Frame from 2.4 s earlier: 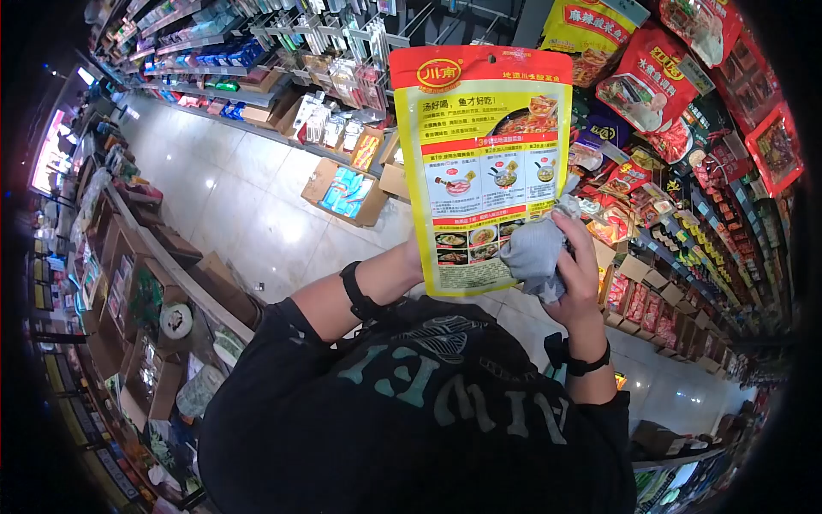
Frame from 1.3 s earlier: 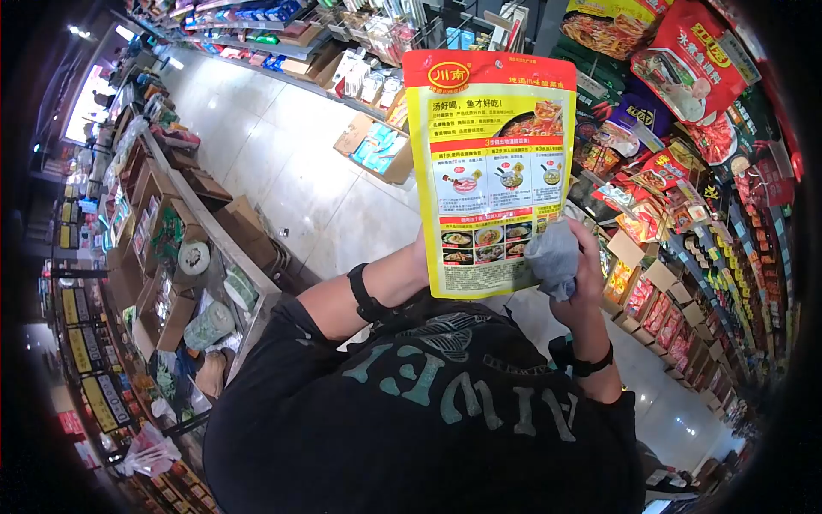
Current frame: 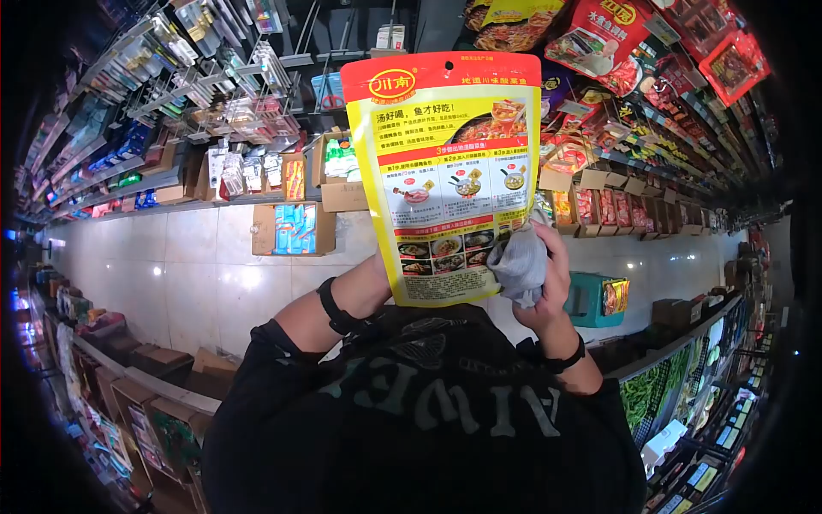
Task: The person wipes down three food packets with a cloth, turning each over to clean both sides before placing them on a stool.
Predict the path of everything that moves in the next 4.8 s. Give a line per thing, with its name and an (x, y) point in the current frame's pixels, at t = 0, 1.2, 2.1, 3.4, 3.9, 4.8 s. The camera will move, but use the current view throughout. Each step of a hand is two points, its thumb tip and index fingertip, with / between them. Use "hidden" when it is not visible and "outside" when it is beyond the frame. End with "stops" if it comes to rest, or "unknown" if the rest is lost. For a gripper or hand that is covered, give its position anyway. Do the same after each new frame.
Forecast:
yellow seasoning packet: (446, 177) (495, 208) (492, 201) stops
gray cloth: (519, 265) (559, 284) (569, 256) (559, 269) (558, 272) (537, 292)
left hand: (424, 195)/(478, 209) (479, 231)/(523, 239) (474, 221)/(522, 218) (474, 222)/(518, 223) (472, 227)/(516, 225) (481, 217)/(526, 222)
right hand: (499, 272)/(518, 246) (543, 294)/(558, 267) (559, 273)/(569, 239) (544, 274)/(564, 252) (543, 282)/(562, 254) (532, 308)/(541, 297)

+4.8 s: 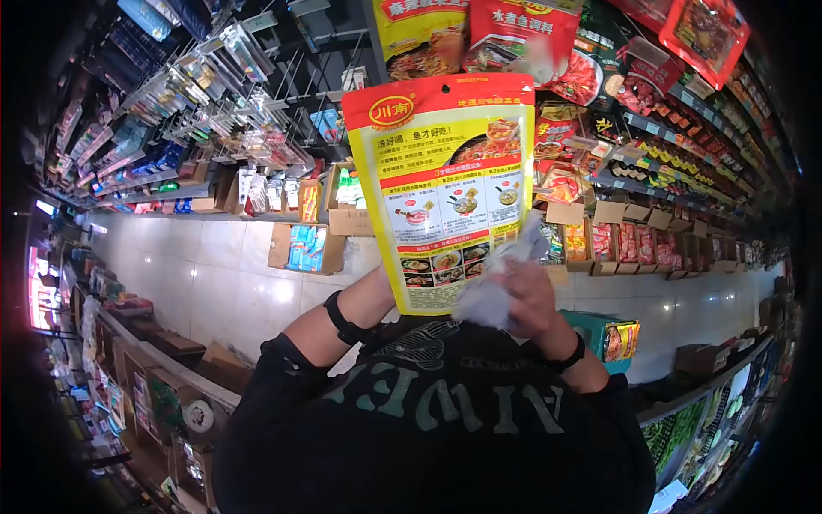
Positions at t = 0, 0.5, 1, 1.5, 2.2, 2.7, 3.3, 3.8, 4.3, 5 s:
yellow seasoning packet: (443, 193) (463, 181) (468, 191) (444, 192) (429, 186) (469, 194) (454, 173) (474, 154) (523, 184) (453, 213)
gray cloth: (495, 289) (521, 301) (530, 310) (524, 305) (485, 245) (485, 138) (463, 274) (504, 236) (558, 261) (492, 197)
left hand: (431, 209)/(481, 217) (476, 206)/(517, 215) (478, 209)/(526, 225) (434, 214)/(478, 221) (436, 203)/(472, 205) (463, 211)/(495, 213) (463, 186)/(493, 186) (498, 208)/(519, 194) (459, 192)/(428, 160) (438, 217)/(448, 203)
right hand: (489, 306)/(498, 294) (538, 309)/(543, 309) (547, 311)/(547, 311) (531, 306)/(537, 304) (493, 274)/(488, 245) (489, 177)/(482, 113) (489, 295)/(473, 282) (507, 264)/(515, 211) (556, 207)/(539, 194) (486, 215)/(479, 187)

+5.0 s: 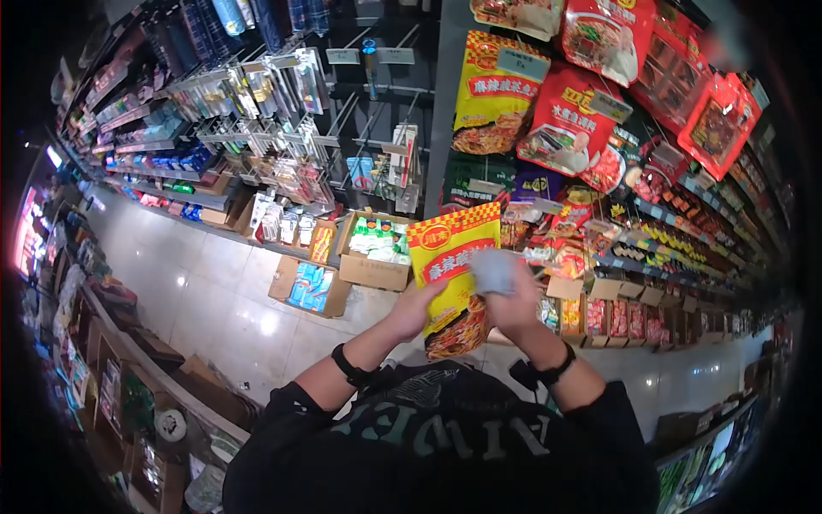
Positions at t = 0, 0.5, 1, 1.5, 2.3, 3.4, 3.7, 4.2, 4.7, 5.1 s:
yellow seasoning packet: (456, 280) (424, 276) (418, 276) (534, 339) (629, 392) (623, 408) stops
gray cloth: (493, 271) (415, 265) (481, 337) hidden hidden hidden hidden hidden hidden hidden
left hand: (443, 282)/(453, 270) (409, 283)/(421, 261) (387, 255)/(405, 246) (532, 305)/(543, 310) (631, 393)/(638, 380) (624, 399)/(625, 395) (618, 399)/(619, 394) (621, 398)/(624, 389) (610, 356)/(610, 355) (571, 295)/(568, 292)
right hand: (486, 286)/(484, 261) (422, 292)/(409, 269) (495, 338)/(488, 324) (549, 372)/(546, 351) (637, 413)/(630, 411) (630, 422)/(626, 424) (617, 424)/(612, 428) (620, 426)/(612, 428) (623, 432)/(621, 433) (618, 394)/(617, 395)

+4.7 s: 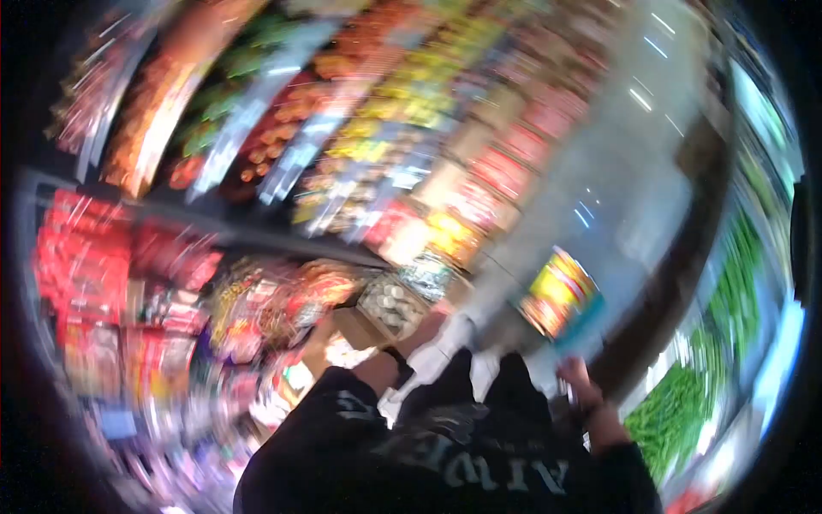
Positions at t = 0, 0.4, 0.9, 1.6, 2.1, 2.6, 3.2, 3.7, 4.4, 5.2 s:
yellow seasoning packet: (154, 383) (154, 383) (154, 383) (154, 379) (158, 402) (169, 432) (214, 483) (226, 488) (217, 478) (211, 466)
gray cloth: hidden hidden (406, 410) (393, 400) (376, 379) (255, 423) (227, 458) (208, 480) (208, 474) (192, 450)
left hand: (444, 318)/(446, 314) (293, 385)/(293, 382) (170, 403)/(164, 408) (171, 392)/(169, 389) (173, 419)/(175, 412) (184, 449)/(187, 442) (215, 481)/(209, 472) (222, 482)/(220, 472) (215, 475)/(209, 463) (204, 464)/(207, 449)
right hand: (555, 361)/(556, 362) (488, 349)/(491, 347) (388, 399)/(389, 392) (384, 398)/(386, 390) (366, 375)/(369, 372) (237, 406)/(238, 403) (229, 485)/(225, 473) (209, 481)/(199, 472) (216, 474)/(204, 472) (196, 451)/(188, 447)

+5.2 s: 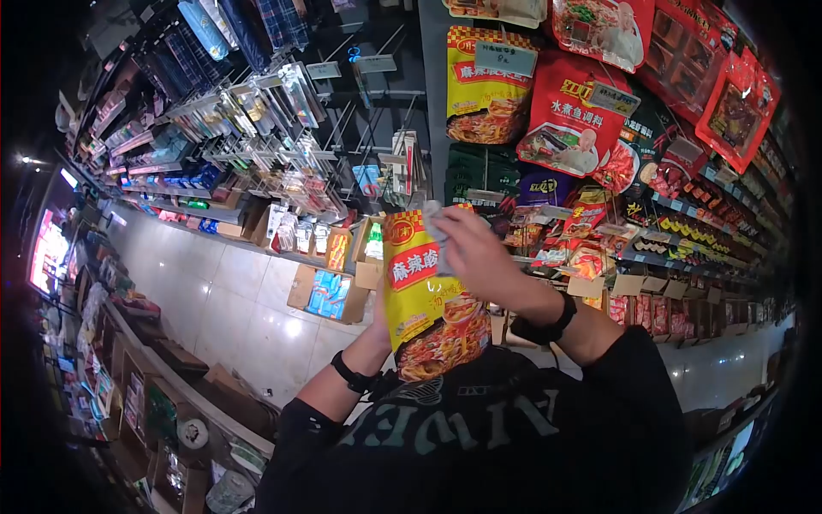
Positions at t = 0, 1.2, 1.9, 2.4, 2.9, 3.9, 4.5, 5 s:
yellow seasoning packet: (435, 292) (442, 289) (438, 281) (431, 289) (404, 286) (315, 297) (284, 309) (306, 308)
gray cloth: (439, 234) (448, 264) (393, 290) (406, 303) (380, 328) (301, 363) (298, 351) (344, 324)
left hand: (385, 263)/(430, 253) (402, 258)/(445, 256) (404, 258)/(442, 255) (391, 267)/(429, 260) (362, 265)/(406, 250) (280, 297)/(313, 279) (252, 311)/(284, 288) (276, 312)/(303, 284)
right hand: (453, 247)/(440, 223) (458, 274)/(448, 254) (417, 305)/(406, 295) (411, 313)/(393, 294) (387, 325)/(369, 305) (317, 371)/(301, 363) (310, 356)/(289, 349) (360, 328)/(343, 324)

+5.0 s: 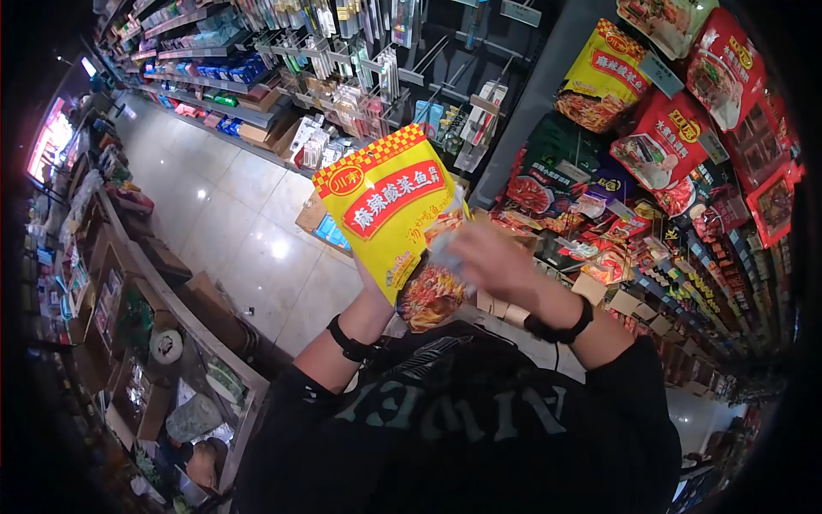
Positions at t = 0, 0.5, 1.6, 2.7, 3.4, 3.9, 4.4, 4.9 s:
yellow seasoning packet: (399, 225) (455, 227) (447, 216) (503, 190) (509, 168) (538, 141) (515, 144) (491, 133)
gray cloth: (447, 253) (524, 242) (525, 234) (588, 200) (580, 216) (587, 211) (584, 199) (537, 231)
left hand: (360, 221)/(402, 197) (416, 213)/(458, 198) (438, 215)/(482, 221) (481, 180)/(511, 166) (511, 179)/(531, 169) (530, 168)/(518, 144) (534, 179)/(511, 159) (504, 161)/(474, 139)
right hand: (463, 262)/(449, 253) (532, 254)/(523, 238) (516, 251)/(508, 241) (595, 227)/(594, 210) (582, 203)/(570, 190) (587, 192)/(583, 177) (592, 193)/(581, 178) (537, 236)/(524, 227)

